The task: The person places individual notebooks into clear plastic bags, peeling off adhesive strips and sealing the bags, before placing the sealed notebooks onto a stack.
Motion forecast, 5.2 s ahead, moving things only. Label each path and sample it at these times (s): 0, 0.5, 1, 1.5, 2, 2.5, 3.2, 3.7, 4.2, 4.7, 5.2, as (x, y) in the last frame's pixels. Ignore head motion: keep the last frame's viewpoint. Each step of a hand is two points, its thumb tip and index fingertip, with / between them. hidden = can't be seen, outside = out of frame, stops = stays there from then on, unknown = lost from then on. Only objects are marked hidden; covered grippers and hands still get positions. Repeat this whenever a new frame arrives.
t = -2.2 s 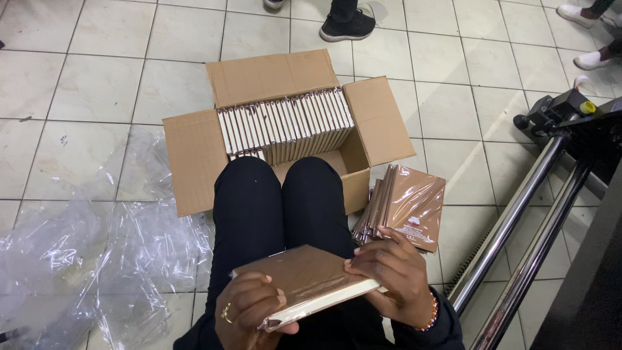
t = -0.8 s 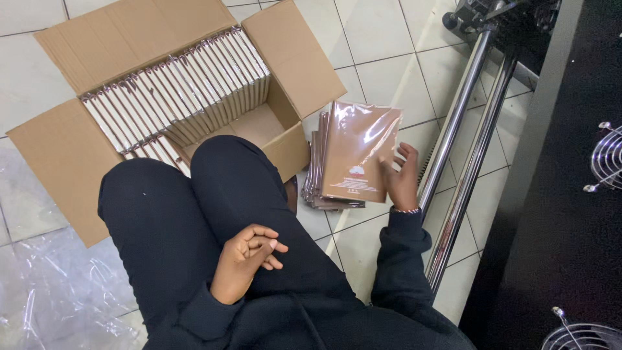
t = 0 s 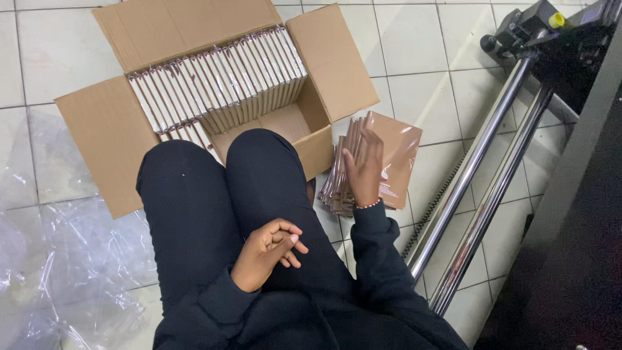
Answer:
brown striped notebook with logo: (206, 141) (206, 141) (206, 141) (210, 134) (210, 140) (217, 137) (264, 127) (292, 166) (251, 245) (247, 258) (247, 258)
clear plastic bag: hidden hidden hidden hidden hidden hidden (99, 263) (70, 262) outside (171, 209) (205, 230)
left hand: (296, 235)/(301, 235) (267, 221)/(274, 221) (264, 217)/(271, 219) (261, 214)/(269, 215) (258, 216)/(267, 218) (254, 221)/(263, 222) (112, 286)/(128, 313) (74, 286)/(75, 289) (4, 340)/outside (136, 266)/(142, 260) (170, 257)/(180, 247)
right hand: (345, 149)/(361, 131) (264, 132)/(263, 125) (240, 152)/(230, 137) (231, 161)/(228, 139) (237, 153)/(234, 133) (246, 153)/(244, 118) (293, 141)/(300, 124) (338, 165)/(337, 145) (287, 206)/(290, 181) (253, 217)/(264, 182) (280, 201)/(285, 191)

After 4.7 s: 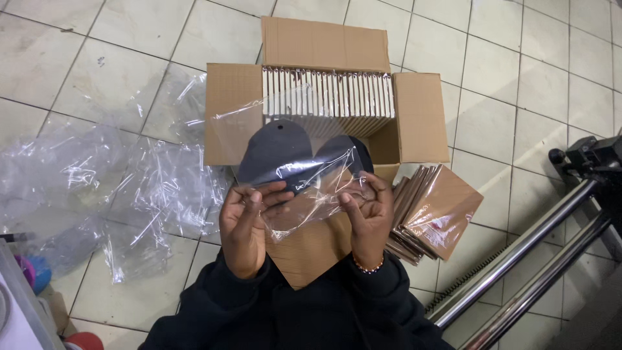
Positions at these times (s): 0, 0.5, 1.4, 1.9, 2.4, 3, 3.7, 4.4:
clear plastic bag: (287, 165) (298, 194) (261, 203) (298, 193) (302, 192) (304, 191) (304, 193) (320, 210)
left hand: (255, 192)/(255, 192) (276, 198)/(279, 197) (292, 234)/(289, 223) (299, 202)/(311, 177) (306, 200)/(314, 177) (306, 201)/(315, 177) (307, 203)/(316, 178) (273, 202)/(250, 140)
right hand: (346, 196)/(361, 176) (366, 197)/(371, 191) (315, 237)/(317, 232) (352, 200)/(356, 190) (377, 203)/(376, 206) (347, 232)/(352, 232) (338, 260)/(336, 261) (408, 211)/(402, 210)

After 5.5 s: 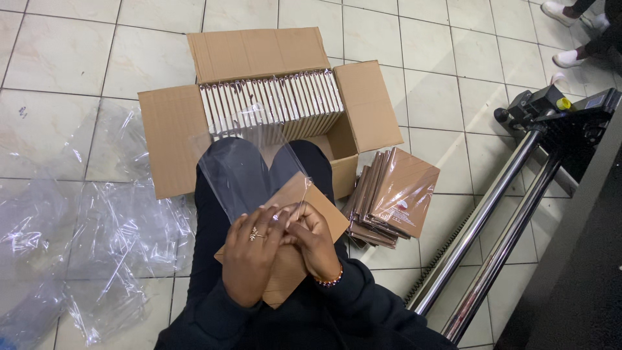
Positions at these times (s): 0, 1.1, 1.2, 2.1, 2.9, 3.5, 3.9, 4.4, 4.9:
brown striped notebook with logo: (287, 239) (312, 246) (320, 227) (279, 241) (316, 257) (299, 226) (291, 205) (290, 200) (292, 197)
clear plastic bag: (255, 175) (234, 164) (229, 161) (190, 166) (212, 161) (225, 167) (226, 155) (235, 142) (237, 141)
left hand: (279, 230)/(286, 213) (240, 208)/(249, 193) (246, 208)/(251, 191) (168, 192)/(170, 175) (220, 194)/(229, 178) (235, 211)/(243, 194) (223, 235)/(245, 199) (211, 202)/(208, 200) (218, 210)/(229, 200)
right hand: (286, 221)/(292, 223) (355, 243)/(345, 216) (362, 236)/(354, 212) (280, 245)/(278, 209) (343, 252)/(330, 228) (338, 218)/(337, 193) (333, 211)/(332, 197) stops

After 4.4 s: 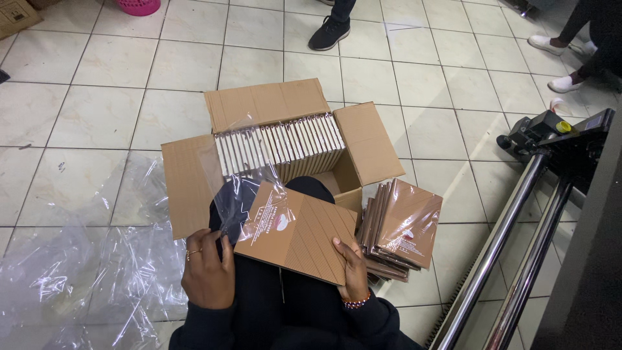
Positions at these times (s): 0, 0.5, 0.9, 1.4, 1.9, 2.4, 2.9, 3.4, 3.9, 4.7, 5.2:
brown striped notebook with logo: (296, 232) (299, 229) (298, 230) (295, 231) (297, 231) (291, 241) (291, 240) (290, 241) (285, 245) (280, 250) (271, 258)
clear plastic bag: (243, 180) (244, 180) (246, 179) (247, 180) (250, 180) (249, 183) (250, 180) (249, 179) (241, 186) (236, 193) (234, 202)
left hand: (222, 236)/(219, 234) (227, 243)/(237, 233) (231, 237)/(236, 230) (227, 236)/(228, 234) (238, 241)/(242, 234) (222, 245)/(231, 230) (225, 238)/(227, 228) (215, 239)/(223, 232) (212, 238)/(224, 235) (223, 237)/(226, 235) (214, 241)/(216, 242)
right hand: (338, 242)/(339, 227) (338, 241)/(340, 228) (337, 241)/(338, 232) (334, 247)/(339, 232) (335, 245)/(344, 229) (318, 268)/(318, 243) (319, 266)/(317, 258) (316, 267)/(314, 242) (312, 265)/(312, 237) (306, 272)/(310, 240) (300, 280)/(303, 245)

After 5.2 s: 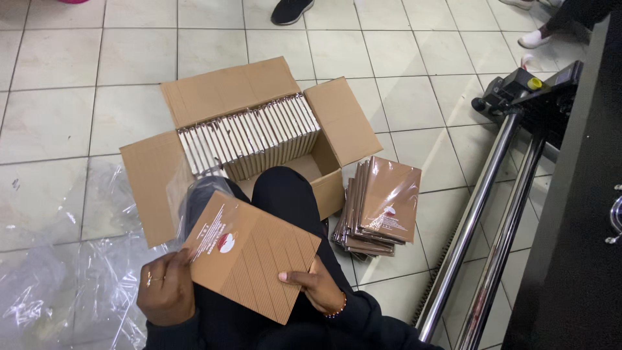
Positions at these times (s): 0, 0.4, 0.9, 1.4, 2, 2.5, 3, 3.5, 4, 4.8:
brown striped notebook with logo: (251, 257) (251, 257) (252, 255) (253, 256) (254, 257) (254, 257) (285, 242) (297, 245) (296, 238) (291, 237)
clear plastic bag: (202, 204) (204, 195) (200, 199) (200, 198) (200, 200) (201, 198) (219, 195) (227, 182) (224, 168) (237, 167)
left hand: (185, 248)/(188, 249) (188, 246)/(192, 247) (197, 250)/(195, 246) (195, 252)/(196, 247) (196, 251)/(197, 247) (196, 251)/(196, 247) (218, 228)/(224, 224) (222, 230)/(226, 223) (235, 236)/(241, 226) (220, 243)/(235, 231)
right hand: (282, 275)/(284, 238) (281, 276)/(281, 241) (281, 272)/(282, 238) (283, 273)/(282, 239) (282, 274)/(283, 239) (283, 275)/(283, 241) (313, 254)/(317, 227) (328, 250)/(333, 227) (329, 249)/(334, 230) (324, 259)/(334, 237)

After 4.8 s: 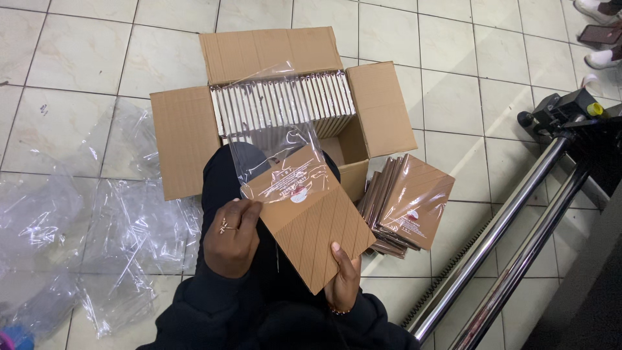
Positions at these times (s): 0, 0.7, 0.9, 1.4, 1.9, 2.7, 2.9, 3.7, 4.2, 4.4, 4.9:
brown striped notebook with logo: (309, 218) (310, 216) (311, 213) (304, 212) (303, 212) (299, 215) (295, 215) (297, 209) (296, 207) (297, 206) (286, 207)
clear plastic bag: (272, 136) (274, 140) (272, 136) (270, 133) (272, 132) (266, 131) (260, 130) (258, 115) (260, 120) (257, 118) (254, 129)
left hand: (242, 212)/(258, 202) (242, 192)/(242, 198) (255, 204)/(256, 200) (261, 197)/(261, 185) (256, 200)/(266, 190) (252, 201)/(257, 193) (250, 205)/(257, 192) (275, 201)/(278, 196) (259, 210)/(261, 201) (271, 209)/(276, 201) (290, 198)/(292, 195)
right hand: (339, 247)/(352, 227) (338, 243)/(351, 222) (338, 241)/(352, 223) (323, 245)/(341, 223) (318, 248)/(337, 222) (317, 252)/(338, 225) (313, 250)/(331, 226) (312, 248)/(335, 224) (317, 247)/(333, 220) (315, 247)/(330, 220) (298, 258)/(295, 240)

